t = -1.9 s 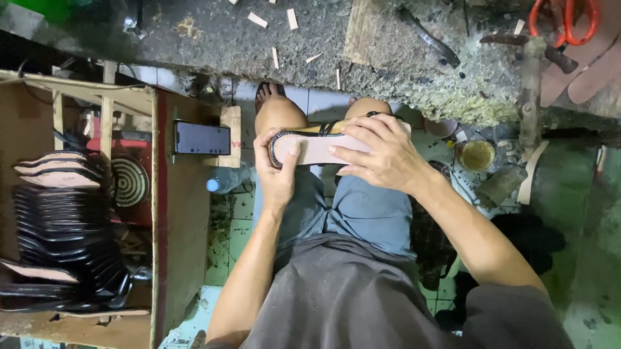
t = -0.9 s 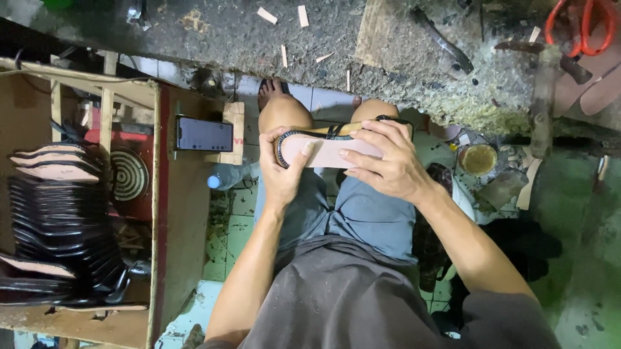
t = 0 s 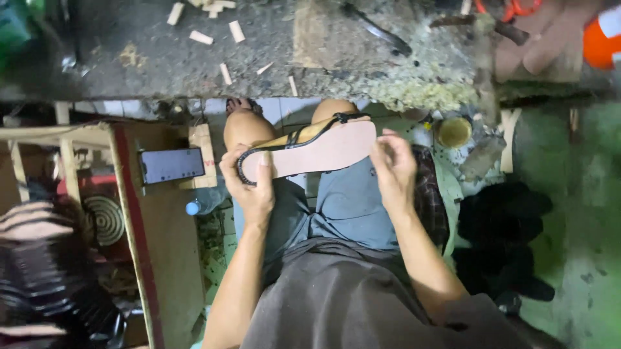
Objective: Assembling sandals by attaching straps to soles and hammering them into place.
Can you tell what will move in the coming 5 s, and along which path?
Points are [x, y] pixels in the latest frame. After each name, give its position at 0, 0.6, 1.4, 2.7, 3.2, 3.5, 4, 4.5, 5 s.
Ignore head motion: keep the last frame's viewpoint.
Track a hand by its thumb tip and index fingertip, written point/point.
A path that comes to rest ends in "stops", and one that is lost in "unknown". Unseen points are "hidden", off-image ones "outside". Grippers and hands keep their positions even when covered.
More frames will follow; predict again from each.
black strappy sandal with pink sole: [309, 152] [304, 149] [316, 224] [298, 194] [302, 202] [291, 184] [294, 170] [295, 174] [270, 194]
wooden shoe last: [306, 133] [300, 131] [299, 177] hidden [305, 176] [306, 164] [293, 156] [294, 161] [243, 164]
left hand: [266, 157]/[244, 153] [260, 155]/[241, 152] [298, 206]/[297, 199] [286, 194]/[279, 186] [281, 215]/[284, 183] [303, 193]/[280, 170] [295, 187]/[274, 162] [300, 190]/[277, 166] [256, 207]/[177, 169]
right hand: [373, 147]/[379, 139] [360, 130]/[364, 129] [316, 192]/[310, 189] [302, 186]/[312, 191] [315, 205]/[320, 151] [304, 187]/[323, 152] [307, 193]/[318, 136] [321, 160]/[316, 148] [305, 198]/[290, 166]

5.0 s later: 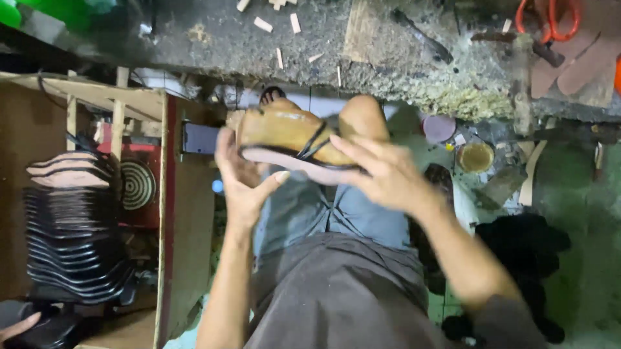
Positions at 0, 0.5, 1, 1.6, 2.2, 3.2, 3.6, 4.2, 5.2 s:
black strappy sandal with pink sole: [306, 163] [307, 156] [315, 156] [358, 149] [360, 145] [302, 172] [322, 168] [336, 148] [301, 146]
wooden shoe last: [286, 131] [302, 139] [312, 140] [293, 145] [301, 143] [345, 140] [330, 143] [339, 133] [291, 137]
hammer with wooden handle: [522, 80] [522, 80] [522, 80] [522, 80] [522, 80] [522, 80] [522, 80] [522, 80] [313, 153]
left hand: [291, 173]/[227, 126] [314, 173]/[300, 133] [314, 176]/[305, 131] [363, 169]/[361, 112] [369, 155]/[365, 123] [307, 184]/[292, 153] [323, 185]/[320, 145] [325, 157]/[318, 139] [301, 168]/[274, 139]
right hand: [337, 174]/[329, 139] [308, 166]/[321, 121] [326, 162]/[330, 125] [356, 154]/[362, 125] [379, 136]/[377, 112] [298, 177]/[296, 149] [327, 182]/[333, 132] [345, 146]/[347, 123] [301, 164]/[324, 158]

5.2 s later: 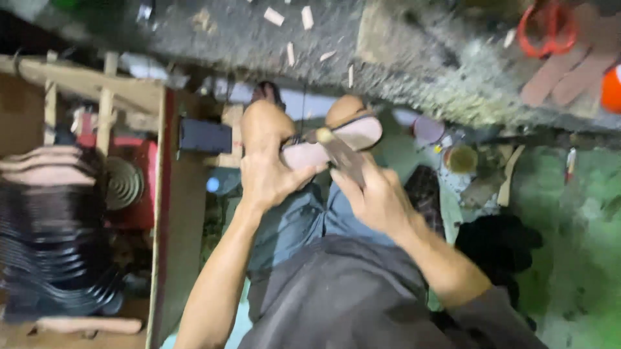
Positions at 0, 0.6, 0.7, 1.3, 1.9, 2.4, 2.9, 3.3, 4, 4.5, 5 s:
black strappy sandal with pink sole: [320, 147] [327, 151] [331, 149] [339, 144] [349, 153] [362, 161] [356, 156] [352, 159] [363, 155] [360, 157] [380, 184]
wooden shoe last: [310, 138] [326, 135] [325, 134] [322, 131] [353, 135] [369, 142] [359, 138] [350, 141] [370, 138] [366, 139] [351, 170]
hammer with wooden handle: [342, 157] [378, 142] [416, 158] [432, 154] [401, 187] [416, 188] [411, 210] [389, 165] [563, 256] [429, 167] [474, 142]
left hand: [319, 170]/[291, 139] [324, 164]/[298, 140] [322, 163]/[297, 143] [333, 138]/[297, 142] [342, 154]/[311, 140] [342, 158]/[312, 121] [321, 146]/[308, 134] [319, 148]/[306, 137] [337, 166]/[362, 125] [333, 176]/[355, 130] [391, 199]/[379, 151]
right hand: [327, 168]/[347, 162] [368, 163]/[380, 152] [401, 163]/[402, 169] [417, 154]/[415, 160] [387, 184]/[389, 195] [403, 192]/[400, 203] [398, 215]/[396, 210] [378, 184]/[390, 192] [535, 263]/[500, 228] [426, 172]/[418, 192] [477, 151]/[483, 155]

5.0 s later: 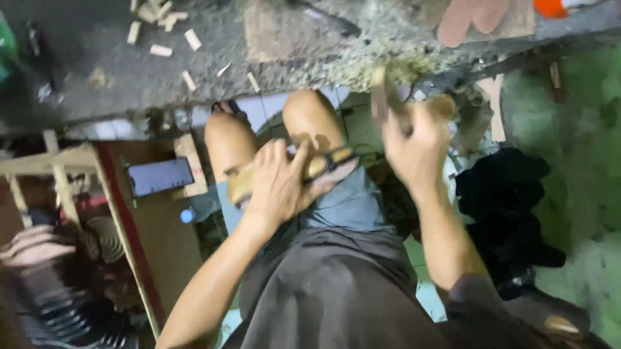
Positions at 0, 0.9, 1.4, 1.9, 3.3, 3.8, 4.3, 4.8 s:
black strappy sandal with pink sole: [315, 174] [285, 191] [284, 189] [278, 189] [246, 232] [199, 205] [216, 175] [127, 181]
wooden shoe last: [281, 172] hidden hidden hidden [281, 230] [214, 204] [249, 203] [285, 247]
hammer with wooden handle: [390, 102] [396, 28] stops
left hand: [331, 185]/[305, 143] [255, 173]/[268, 167] [273, 181]/[263, 163] [257, 164]/[259, 160] [188, 183]/[207, 188] [140, 186]/[167, 162] [247, 204]/[219, 179] [94, 213]/[113, 163]
right hand: [392, 111]/[400, 113] [289, 183]/[286, 170] [283, 191]/[286, 171] [281, 206]/[288, 160] [296, 234]/[264, 217] [235, 232]/[218, 191] [249, 238]/[240, 178] [285, 249]/[278, 221]

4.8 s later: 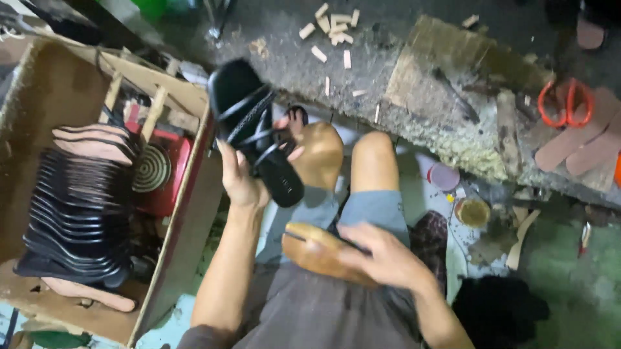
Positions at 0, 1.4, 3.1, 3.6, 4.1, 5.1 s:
black strappy sandal with pink sole: [252, 131] outside stops
wooden shoe last: [330, 256] [361, 254] stops
black insole with marked pink underside: hidden hidden hidden hidden [374, 110] [327, 153]
bunch of black straps: hidden hidden hidden hidden [382, 131] [445, 108]
left hand: [223, 142]/[256, 112] outside unknown
right hand: [341, 257]/[339, 230] [361, 218]/[355, 211] outside outside [403, 172]/[397, 154] [437, 99]/[421, 111]

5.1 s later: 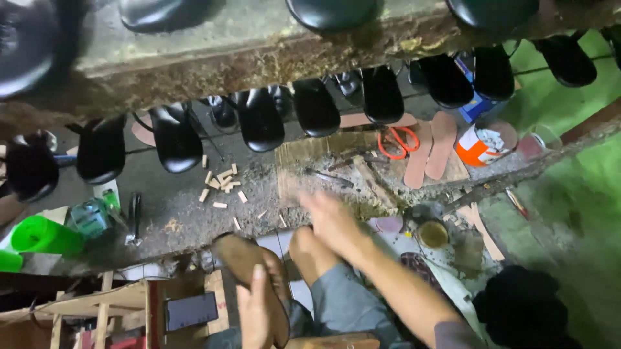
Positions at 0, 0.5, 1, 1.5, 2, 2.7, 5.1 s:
wooden shoe last: [335, 342] [335, 342] [335, 342] [286, 325] [296, 284] [304, 275] [310, 298]
black insole with marked pink underside: [254, 281] [229, 313] [205, 344] [260, 340] [299, 304] [294, 302] [316, 324]
bunch of black straps: [321, 196] [336, 176] stops
pink outsole piece: [374, 120] [361, 124] [333, 143] stops
right hand: [305, 199]/[300, 212] [359, 124]/[351, 102] [329, 290]/[322, 275] [303, 347]/[300, 299] [339, 271]/[328, 262] [333, 275]/[332, 255] [358, 293]/[358, 283]

